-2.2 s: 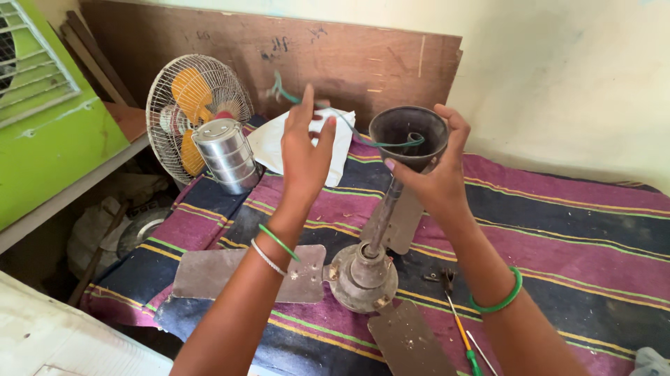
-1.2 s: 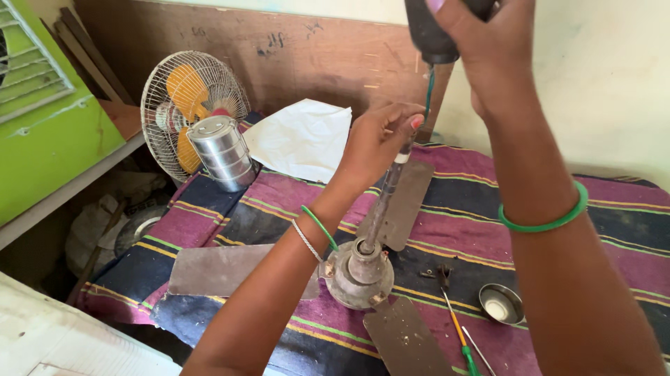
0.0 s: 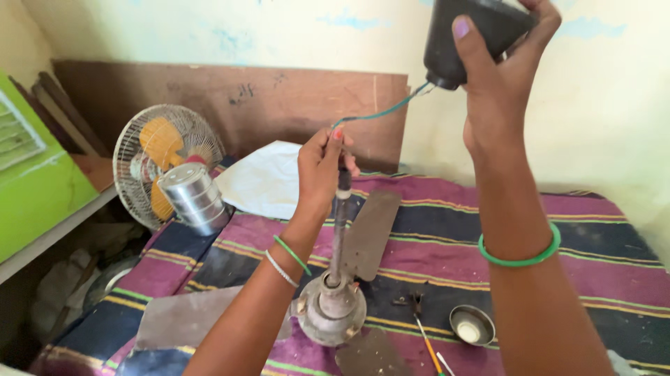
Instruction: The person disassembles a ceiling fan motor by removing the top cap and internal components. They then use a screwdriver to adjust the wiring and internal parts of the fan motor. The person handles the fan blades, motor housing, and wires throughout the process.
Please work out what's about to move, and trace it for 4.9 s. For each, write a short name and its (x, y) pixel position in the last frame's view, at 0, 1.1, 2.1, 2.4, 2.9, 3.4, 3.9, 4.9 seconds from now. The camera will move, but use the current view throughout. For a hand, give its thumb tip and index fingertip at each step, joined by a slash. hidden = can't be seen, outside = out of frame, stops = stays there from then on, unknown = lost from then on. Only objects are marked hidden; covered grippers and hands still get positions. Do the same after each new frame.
black cone-shaped fan cap: (471, 38) (562, 157) (463, 223) (424, 228) (421, 273) (427, 287) (425, 308) (419, 297)
green electrical wire: (377, 115) (412, 177) (326, 180) stops
left hand: (337, 131)/(349, 146) (374, 163)/(374, 156) (358, 174)/(350, 141) (359, 218)/(341, 181) (395, 292)/(390, 253) (399, 320)/(391, 287) (429, 342)/(394, 294) (423, 317)/(409, 305)
right hand: (464, 32)/outside (529, 174)/(605, 130) (439, 251)/(495, 194) (406, 254)/(452, 199) (401, 302)/(452, 245) (409, 314)/(439, 278) (418, 327)/(444, 292) (418, 304)/(431, 289)

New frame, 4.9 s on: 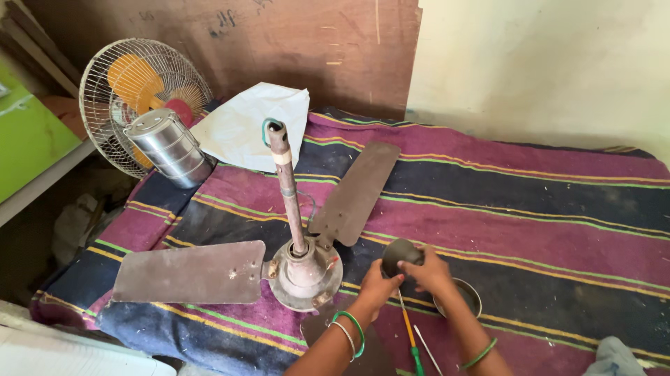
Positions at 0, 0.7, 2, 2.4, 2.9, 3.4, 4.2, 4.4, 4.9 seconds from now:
black cone-shaped fan cap: (401, 257) (415, 246) (402, 248) stops
brown bell-shaped fan cover: (304, 264) (304, 264) (304, 264) (304, 264) (303, 255) (299, 254) (297, 242) (296, 242) (294, 234)
left hand: (402, 278)/(390, 263) (397, 255)/(386, 249) (316, 262)/(326, 255) (288, 265)/(282, 252) (313, 267)/(302, 237) (309, 270)/(301, 235) (310, 251)/(302, 226) (287, 217)/(300, 211) (291, 183)/(287, 174)
right hand: (399, 264)/(417, 248) (415, 244)/(435, 229) (362, 228)/(368, 210) (341, 236)/(343, 218) (323, 262)/(323, 236) (328, 267)/(323, 238) (297, 263)/(309, 228) (291, 257)/(310, 227) (288, 249)/(310, 213)

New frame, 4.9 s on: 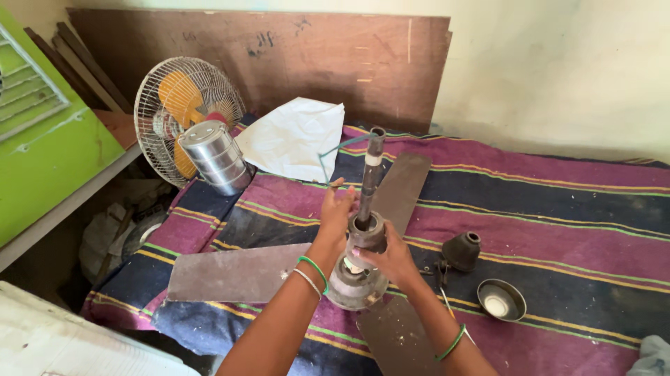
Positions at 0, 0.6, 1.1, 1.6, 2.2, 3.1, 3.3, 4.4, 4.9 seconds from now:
brown bell-shaped fan cover: (364, 237) (371, 217) (373, 187) (381, 164) (371, 151) (366, 127) (365, 121) (358, 20) (394, 22)
green electrical wire: (330, 151) (326, 167) (344, 171) (350, 152) (286, 151) (258, 115) (258, 100) (332, 127) (315, 142)
left hand: (351, 191)/(344, 183) (296, 168)/(294, 160) (339, 194)/(333, 174) (361, 178)/(363, 142) (338, 127)/(333, 120) (366, 177)/(359, 153) (382, 169)/(378, 153) (343, 141)/(357, 156) (351, 163)/(359, 167)
right hand: (356, 252)/(373, 219) (359, 230)/(377, 199) (362, 198)/(386, 170) (365, 176)/(395, 146) (357, 166)/(388, 128) (352, 140)/(387, 101) (350, 136)/(384, 96) (345, 40)/(382, 8) (376, 42)/(411, 13)

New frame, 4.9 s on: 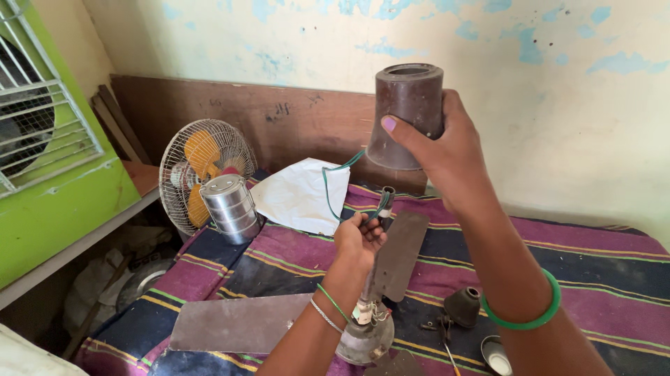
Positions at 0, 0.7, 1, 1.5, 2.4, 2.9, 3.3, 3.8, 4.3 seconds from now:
brown bell-shaped fan cover: (406, 115) (463, 137) (490, 142) (518, 182) (509, 279) (490, 290) (489, 289) (475, 296) (481, 297)
green electrical wire: (328, 193) (346, 215) (352, 221) (373, 225) stops
left hand: (356, 214)/(364, 218) (358, 217)/(361, 220) (355, 218)/(359, 233) (380, 269)/(386, 282) (479, 310)/(473, 290) (451, 326)/(454, 324) (438, 338)/(442, 338) (460, 324)/(446, 300) (471, 334)/(448, 296)
right hand: (389, 122)/(413, 103) (448, 143)/(470, 126) (473, 149)/(495, 127) (500, 189)/(528, 171) (495, 289)/(508, 266) (479, 294)/(502, 278) (478, 289)/(501, 282) (467, 298)/(491, 286) (473, 299)/(493, 291)

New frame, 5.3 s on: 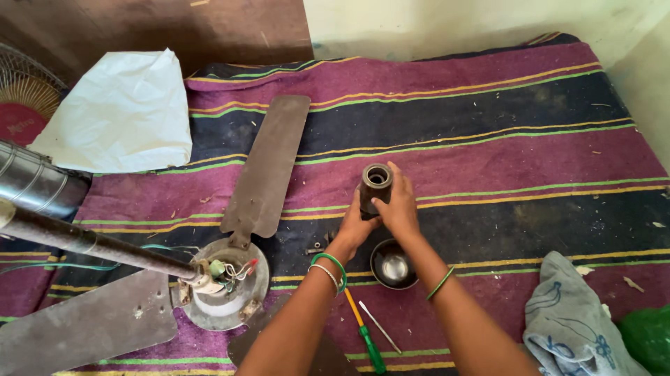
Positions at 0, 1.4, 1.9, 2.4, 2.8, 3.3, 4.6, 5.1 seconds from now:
brown bell-shaped fan cover: (375, 189) (352, 194) stops
ceiling fan with downrod: (223, 283) (223, 283) (223, 283) (223, 283) (221, 272) (223, 271) (196, 284) (198, 283)
left hand: (384, 219)/(359, 185) (214, 280)/(215, 266) (208, 289)/(203, 268) (215, 288)/(210, 269) (223, 281)/(207, 254) (233, 258)/(221, 241) (209, 272)/(196, 265) (197, 261)/(197, 258)
right hand: (374, 201)/(392, 163) (280, 253)/(277, 231) (278, 263)/(268, 247) (265, 258)/(257, 241) (254, 263)/(251, 245) (247, 265)/(246, 242) (228, 255)/(217, 233) (218, 256)/(229, 250)

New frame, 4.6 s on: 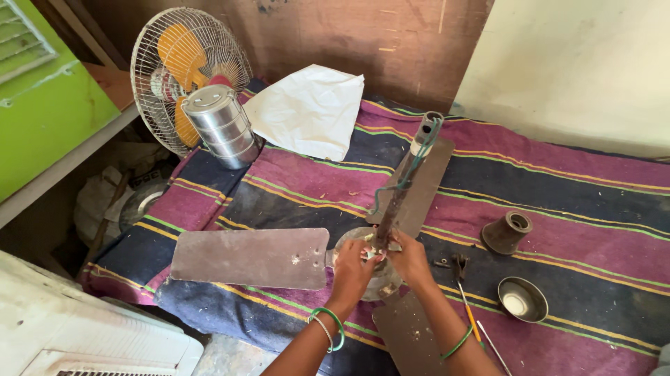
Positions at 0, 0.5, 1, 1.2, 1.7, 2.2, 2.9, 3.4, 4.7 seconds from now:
green and orange screwdriver: (471, 319) (471, 319) (471, 319) (463, 302) (470, 308) (464, 312) (423, 287) (424, 287) (438, 308)
left hand: (380, 258)/(370, 248) (370, 245)/(366, 244) (369, 247)/(363, 249) (372, 250)/(365, 252) (381, 254)/(373, 255) (367, 265)/(365, 262) (385, 232)/(373, 216) (381, 229)/(375, 213) (390, 253)/(380, 228)
right hand: (384, 252)/(381, 230) (382, 248)/(387, 247) (418, 264)/(418, 259) (450, 288)/(447, 283) (460, 302)/(466, 293) (446, 280)/(449, 277) (405, 271)/(403, 267) (413, 278)/(409, 273) (380, 217)/(389, 213)

